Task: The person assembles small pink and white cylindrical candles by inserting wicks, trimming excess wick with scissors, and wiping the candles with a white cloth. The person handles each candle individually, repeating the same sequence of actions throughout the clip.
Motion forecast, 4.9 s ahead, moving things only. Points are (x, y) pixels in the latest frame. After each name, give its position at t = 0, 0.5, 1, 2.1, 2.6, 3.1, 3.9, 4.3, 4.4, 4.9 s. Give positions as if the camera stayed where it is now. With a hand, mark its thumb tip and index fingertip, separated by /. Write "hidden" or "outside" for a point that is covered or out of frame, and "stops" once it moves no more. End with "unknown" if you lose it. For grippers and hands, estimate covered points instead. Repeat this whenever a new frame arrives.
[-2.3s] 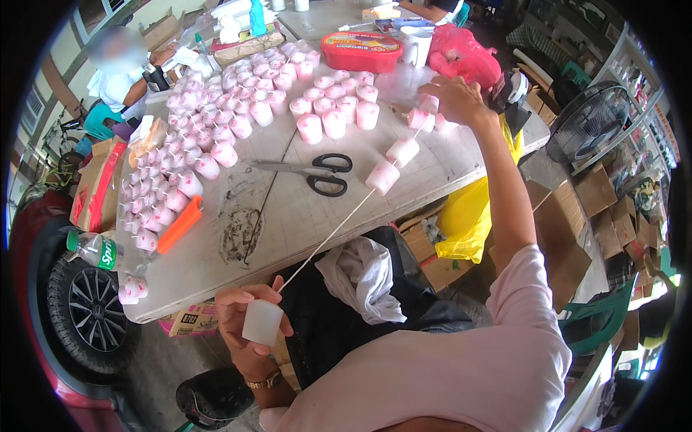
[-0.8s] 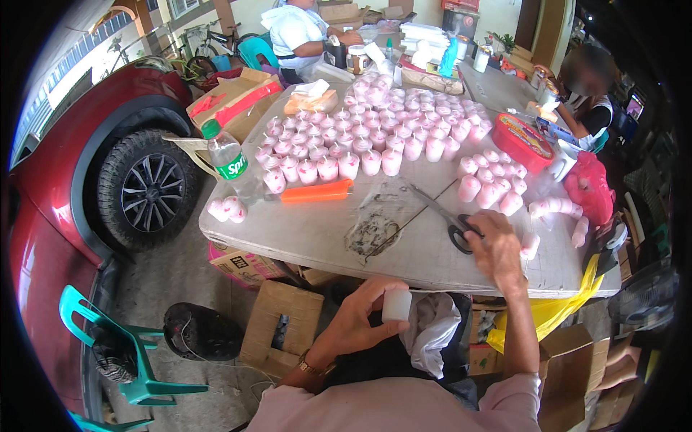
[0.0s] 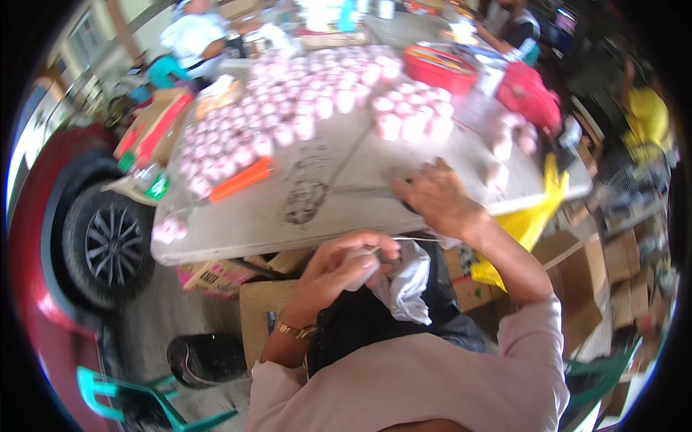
black-handled scissors: (391, 191) (499, 162) (492, 183) (412, 283) (393, 270) (393, 266) (483, 218) (492, 165) (495, 178) (495, 178)
white candle: (359, 270) (368, 234) (357, 254) (342, 257) (349, 265) (354, 266) (344, 255) (367, 265) (368, 265) (358, 165)
long white wick string: (411, 239) (423, 210) (428, 189) (389, 179) (400, 185) (404, 183) (388, 173) (409, 176) (412, 181) (420, 174)
left hand: (372, 257)/(390, 246) (374, 215)/(390, 200) (327, 255)/(386, 213) (335, 241)/(368, 207) (340, 253)/(382, 217) (343, 253)/(386, 214) (335, 244)/(368, 206) (364, 259)/(397, 223) (369, 261)/(405, 230) (360, 179)/(373, 146)
right hand: (421, 198)/(398, 183) (477, 184)/(493, 157) (462, 207)/(465, 169) (424, 323)/(408, 284) (412, 309)/(388, 274) (408, 307)/(387, 268) (491, 242)/(490, 210) (492, 175)/(496, 165) (473, 190)/(470, 171) (426, 225)/(418, 217)

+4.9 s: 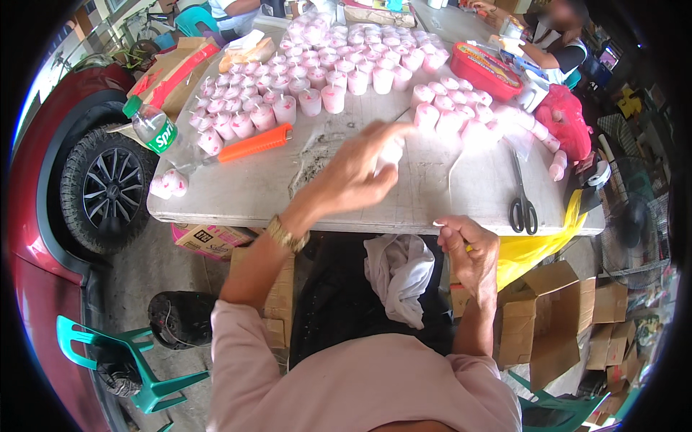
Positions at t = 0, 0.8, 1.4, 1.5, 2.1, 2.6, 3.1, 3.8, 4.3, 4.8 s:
white candle: (389, 154) (357, 96) stops
long white wick string: (451, 178) (479, 194) (472, 189) (473, 190) (475, 186) (478, 184) (475, 184) (482, 182) (478, 180) (476, 183)
left hand: (387, 168)/(409, 137) (442, 227)/(441, 227) (454, 221)/(461, 209) (455, 225)/(457, 216) (458, 217)/(456, 211) (455, 211)/(456, 209) (441, 204)/(449, 200) (456, 201)/(455, 202) (459, 209)/(458, 209) (444, 215)/(446, 215)
right hand: (445, 232)/(438, 223) (469, 226)/(474, 218) (462, 226)/(464, 223) (465, 221)/(467, 220) (464, 213)/(468, 212) (462, 216)/(467, 206) (451, 214)/(459, 205) (452, 218)/(471, 206) (463, 216)/(472, 209) (455, 220)/(468, 216)

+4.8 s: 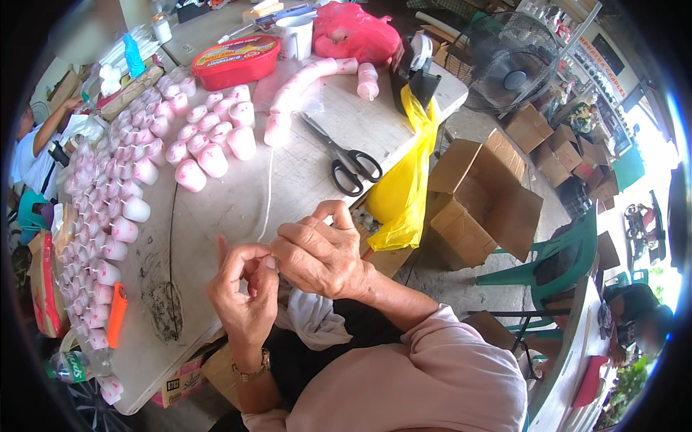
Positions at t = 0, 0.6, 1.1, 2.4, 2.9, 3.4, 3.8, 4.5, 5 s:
pink and white candle: (277, 130) (277, 130) (277, 130) (215, 279) (225, 298) (224, 302) (252, 346) (239, 327) (251, 296)
white cloth: (314, 319) (314, 319) (314, 319) (314, 319) (291, 321) (329, 331) (303, 294) (284, 281) (285, 265)
long white wick string: (268, 200) (269, 203) (266, 201) (232, 202) (233, 240) (231, 242) (247, 270) (223, 240) (232, 217)
left hand: (265, 256)/(267, 255) (280, 247)/(281, 242) (273, 248)/(275, 247) (208, 270)/(214, 249) (209, 290)/(226, 279) (209, 291)/(227, 283) (235, 339)/(263, 320) (263, 339)/(237, 295) (270, 292)/(258, 288)
right hand: (277, 252)/(280, 244) (298, 232)/(297, 226) (302, 231)/(298, 229) (347, 139)/(350, 132) (302, 307)/(301, 300) (346, 324)/(333, 309) (326, 261)/(287, 264) (303, 243)/(270, 244) (312, 232)/(273, 231)

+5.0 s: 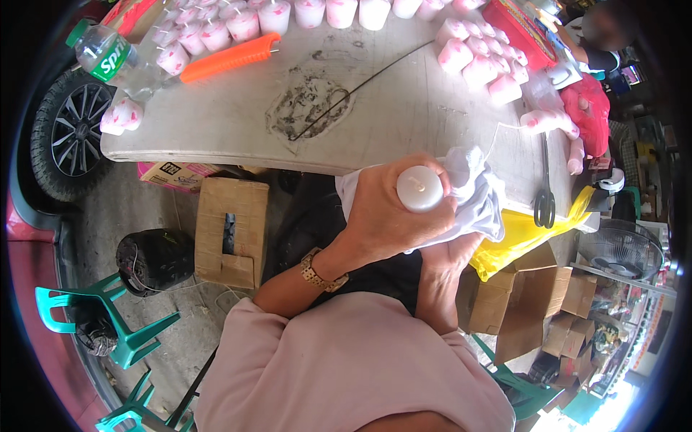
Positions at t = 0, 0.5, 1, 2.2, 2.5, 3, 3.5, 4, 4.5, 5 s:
black-handled scissors: (545, 190) (545, 190) (545, 190) (545, 190) (545, 190) (545, 190) (548, 173) (541, 178) (539, 195) (565, 252)
pink and white candle: (419, 189) (426, 210) (434, 187) (432, 169) (401, 133) (429, 144) (425, 174) (453, 188) (450, 178) (458, 217)
white cloth: (465, 200) (474, 200) (471, 202) (469, 206) (452, 216) (396, 292) stops
long white wick string: (497, 132) (503, 137) (500, 139) (493, 145) (498, 156) (466, 162) (466, 163) (484, 151) (483, 156) (483, 145)
left hand: (445, 206)/(442, 192) (442, 210)/(436, 193) (462, 182)/(453, 175) (457, 177)/(443, 172) (385, 98)/(403, 117) (438, 153)/(421, 109) (436, 166)/(438, 145) (452, 191)/(462, 151) (453, 181)/(456, 149) (469, 209)/(459, 192)
right hand: (493, 200)/(470, 166) (494, 206)/(474, 172) (488, 199)/(463, 167) (475, 198)/(455, 172) (455, 209)/(440, 181) (453, 242)/(449, 238) (527, 187)/(534, 177) (532, 198)/(543, 177) (530, 210)/(539, 197) (565, 242)/(556, 228)

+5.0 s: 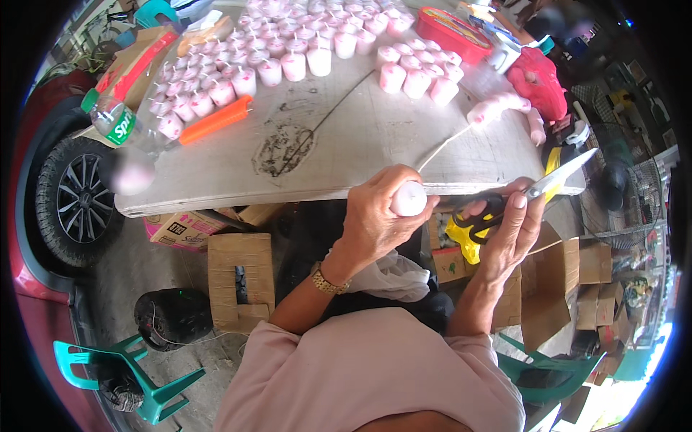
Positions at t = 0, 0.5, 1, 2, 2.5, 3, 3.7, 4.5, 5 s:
black-handled scissors: (519, 199) (559, 247) (425, 221) (374, 252) (361, 239) (367, 232) (487, 218) (516, 148) (540, 153)
pink and white candle: (408, 199) (409, 201) (366, 169) (317, 214) (318, 216) (306, 211) (324, 122) (341, 55) (341, 55)
long white wick string: (441, 146) (442, 146) (430, 156) (410, 166) (411, 167) (400, 159) (395, 153) (407, 153) (427, 146)
left hand: (432, 198)/(416, 185) (425, 195)/(411, 187) (377, 184)/(367, 150) (314, 197)/(325, 194) (316, 202)/(329, 198) (310, 205)/(317, 190) (348, 65)/(349, 53) (352, 189)/(351, 184) (373, 184)/(374, 182)
right hand: (525, 195)/(515, 187) (507, 208)/(528, 183) (429, 231)/(417, 211) (377, 300)/(366, 263) (358, 286)/(356, 243) (362, 277)/(363, 239) (475, 242)/(489, 220) (505, 157)/(503, 159) (390, 197)/(395, 160)

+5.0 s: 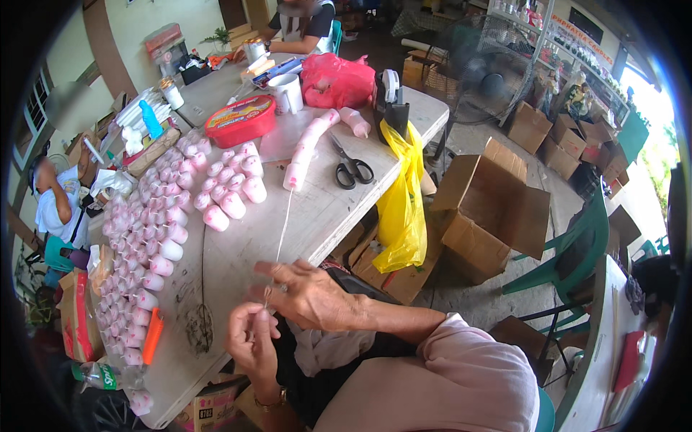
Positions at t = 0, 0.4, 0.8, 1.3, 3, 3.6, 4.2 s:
black-handled scissors: (347, 162) (347, 162) (347, 162) (355, 168) (205, 287) stops
long white wick string: (282, 238) (251, 266) (262, 279) (258, 267) (269, 263) (280, 260) (284, 251)
left hand: (258, 311)/(259, 308) (217, 338)/(214, 321) (248, 352)/(253, 341) (247, 328)/(252, 323) (285, 314)/(288, 309) (280, 308)/(284, 300) (291, 292)/(287, 284)
right hand: (281, 305)/(257, 282) (320, 208)/(325, 182) (306, 276)/(293, 264) (359, 181)/(359, 161) (295, 283)/(295, 277) (296, 278)/(297, 271) (294, 284)/(293, 273)

